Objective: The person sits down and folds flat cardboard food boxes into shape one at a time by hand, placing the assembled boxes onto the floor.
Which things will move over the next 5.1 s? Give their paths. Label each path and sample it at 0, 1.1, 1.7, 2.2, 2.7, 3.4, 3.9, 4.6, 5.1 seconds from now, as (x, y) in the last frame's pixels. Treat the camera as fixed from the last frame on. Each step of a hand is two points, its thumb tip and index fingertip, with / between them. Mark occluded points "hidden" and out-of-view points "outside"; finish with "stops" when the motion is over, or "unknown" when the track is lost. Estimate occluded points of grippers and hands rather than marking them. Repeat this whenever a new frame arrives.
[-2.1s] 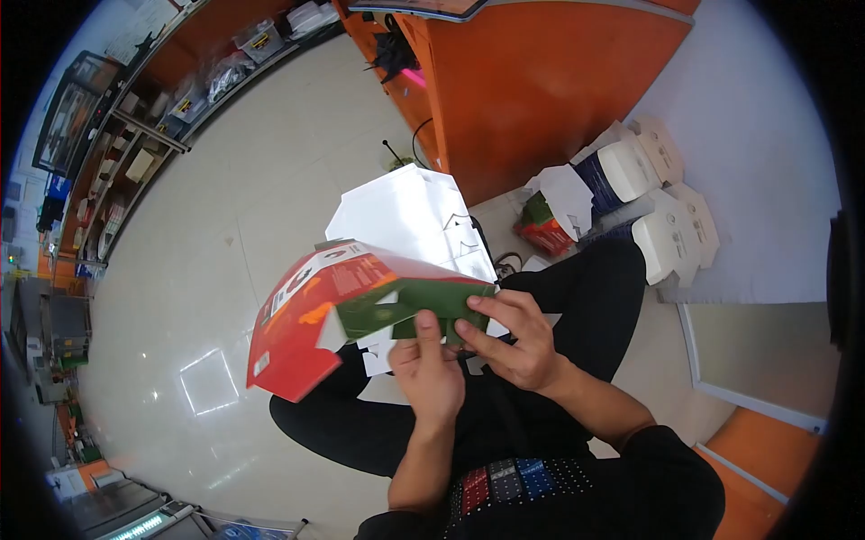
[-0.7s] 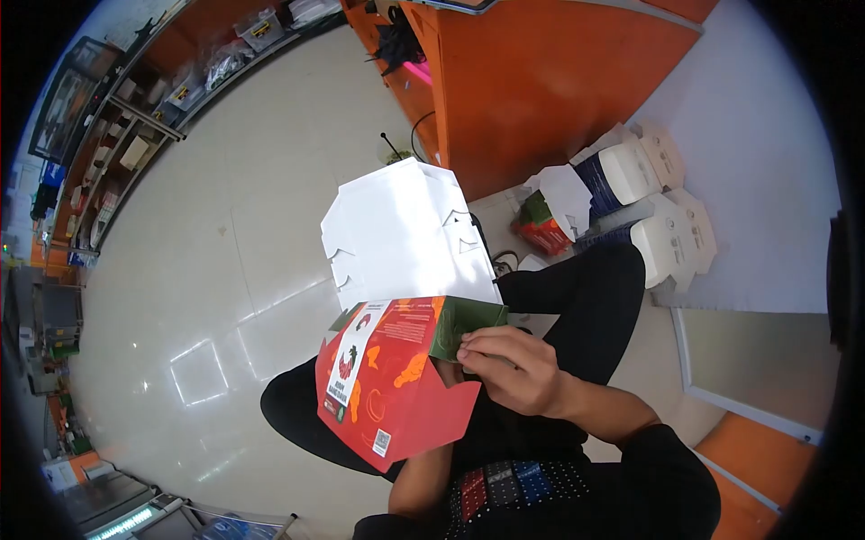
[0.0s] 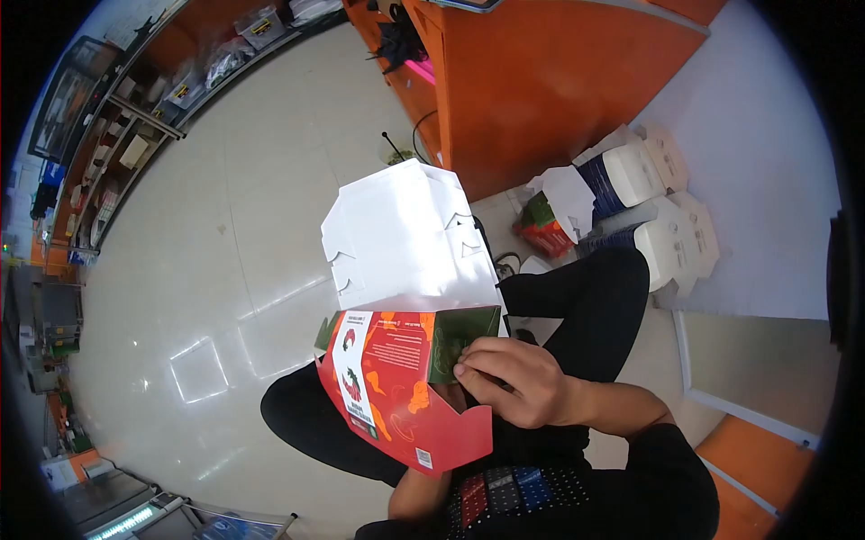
red and green cardboard food box: (403, 371) (421, 390) (449, 296) (431, 300) (475, 322) (477, 307) (496, 313) stops
left hand: (446, 361)/(447, 335) (445, 378)/(444, 340) (402, 367)/(348, 360) (384, 362)/(353, 329) (414, 359)/(408, 325) (419, 368)/(431, 349) (449, 362)/(452, 342) (462, 344)/(446, 307) (455, 347)/(437, 313)
right hand: (469, 382)/(462, 370) (458, 382)/(451, 335) (537, 267)/(510, 261) (504, 295)/(484, 280) (470, 333)/(467, 308) (459, 317)/(445, 310) (473, 342)/(461, 334) (503, 322)/(509, 276) (497, 334)/(490, 315)

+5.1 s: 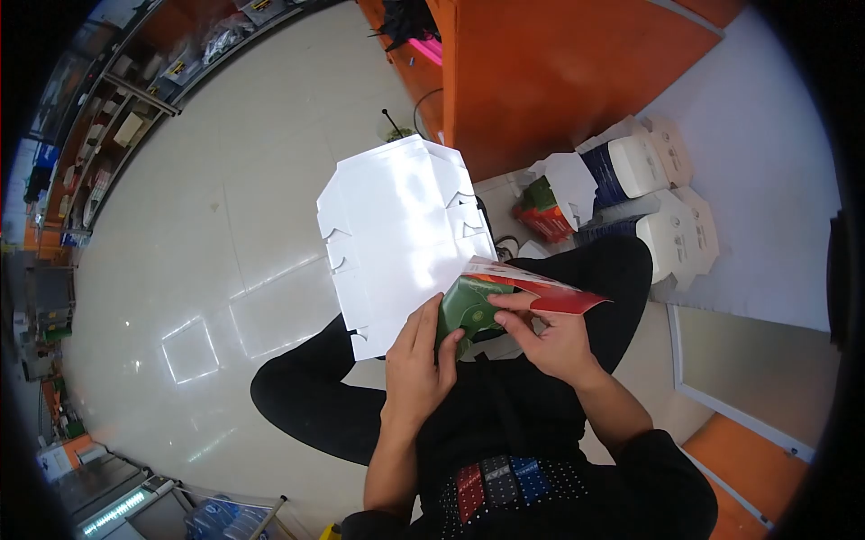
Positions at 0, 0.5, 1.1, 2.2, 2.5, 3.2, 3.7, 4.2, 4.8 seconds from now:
red and green cardboard food box: (500, 290) (515, 308) (570, 168) (567, 203) stops
red and green cardboard food box: (403, 236) (403, 236) (403, 236) (404, 245) (407, 245) (405, 241) (404, 241) (405, 242) (408, 257)
left hand: (457, 331)/(439, 294) (470, 335)/(448, 302) (415, 306)/(414, 283) (373, 323)/(343, 314) (366, 323)/(340, 315) (421, 350)/(416, 320) (419, 348)/(413, 322) (412, 346)/(406, 324) (337, 348)/(308, 329)
right hand: (501, 319)/(495, 298) (485, 335)/(485, 313) (559, 251)/(553, 237) (475, 290)/(494, 253) (474, 288)/(495, 254) (466, 335)/(451, 305) (463, 335)/(452, 303) (468, 325)/(464, 303) (507, 313)/(492, 308)

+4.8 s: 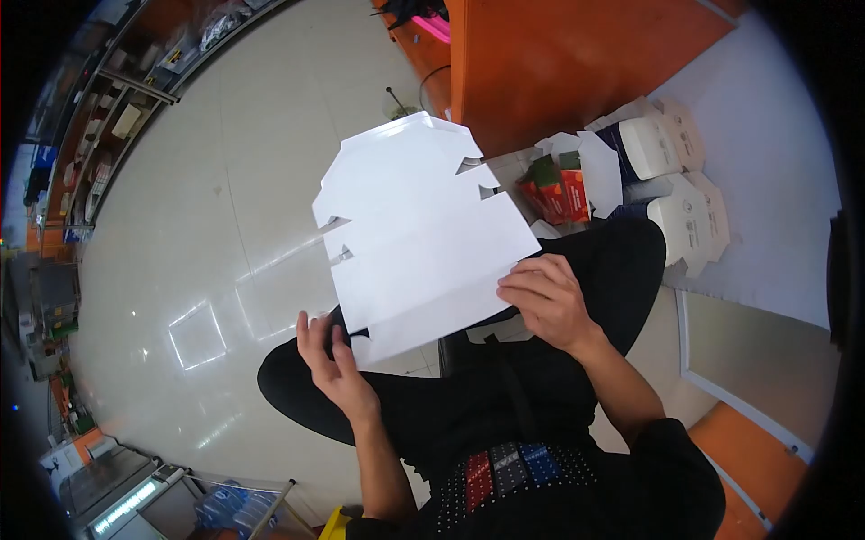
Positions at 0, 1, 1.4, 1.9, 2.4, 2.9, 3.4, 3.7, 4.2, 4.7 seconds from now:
red and green cardboard food box: (419, 240) (415, 228) (417, 219) (420, 220) (429, 217) (427, 209) (427, 253) (400, 263) (383, 262) (405, 329)
left hand: (345, 335)/(314, 317) (406, 285)/(382, 268) (436, 264)/(402, 237) (446, 234)/(409, 213) (466, 224)/(465, 219) (447, 246)/(455, 235) (445, 290)/(468, 272) (450, 312)/(470, 287) (493, 323)/(487, 304) (447, 322)/(445, 297)
right hand: (521, 298)/(506, 293) (475, 257)/(471, 230) (451, 263)/(463, 220) (489, 296)/(500, 263) (507, 290)/(535, 247) (494, 332)/(491, 295) (487, 349)/(487, 315) (487, 355)/(490, 322) (491, 330)/(495, 288) (461, 335)/(459, 322)

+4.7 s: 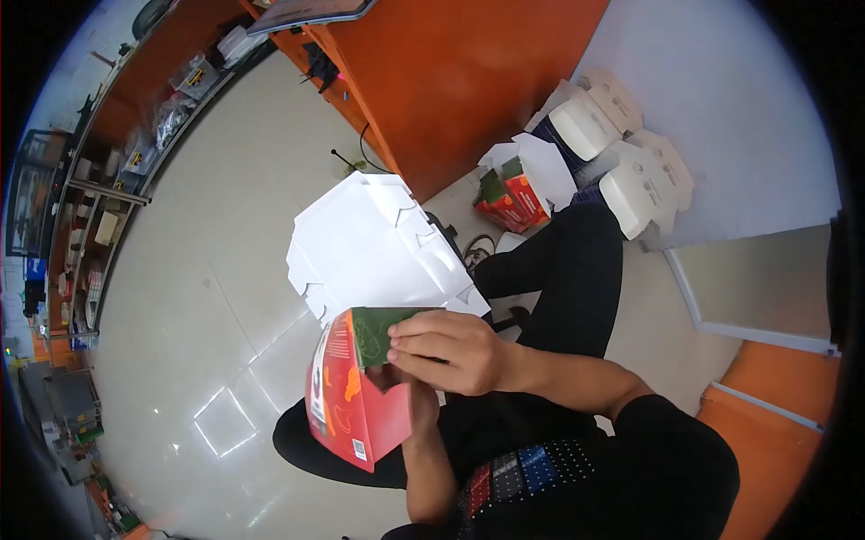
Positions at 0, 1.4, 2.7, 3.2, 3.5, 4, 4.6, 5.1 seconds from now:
red and green cardboard food box: (365, 371) (403, 288) (441, 309) (461, 300) (463, 301) (468, 308) (478, 290) (497, 293)
left hand: (401, 357)/(394, 337) (375, 365)/(320, 368) (395, 375)/(399, 352) (420, 372)/(419, 350) (423, 378)/(421, 355) (436, 369)/(423, 344) (451, 347)/(427, 317) (451, 352)/(415, 317)
right hand: (406, 366)/(396, 355) (474, 267)/(473, 256) (422, 323)/(411, 321) (442, 319)/(433, 320) (447, 325)/(437, 325) (454, 342)/(442, 331) (485, 315)/(485, 269) (477, 344)/(457, 325)

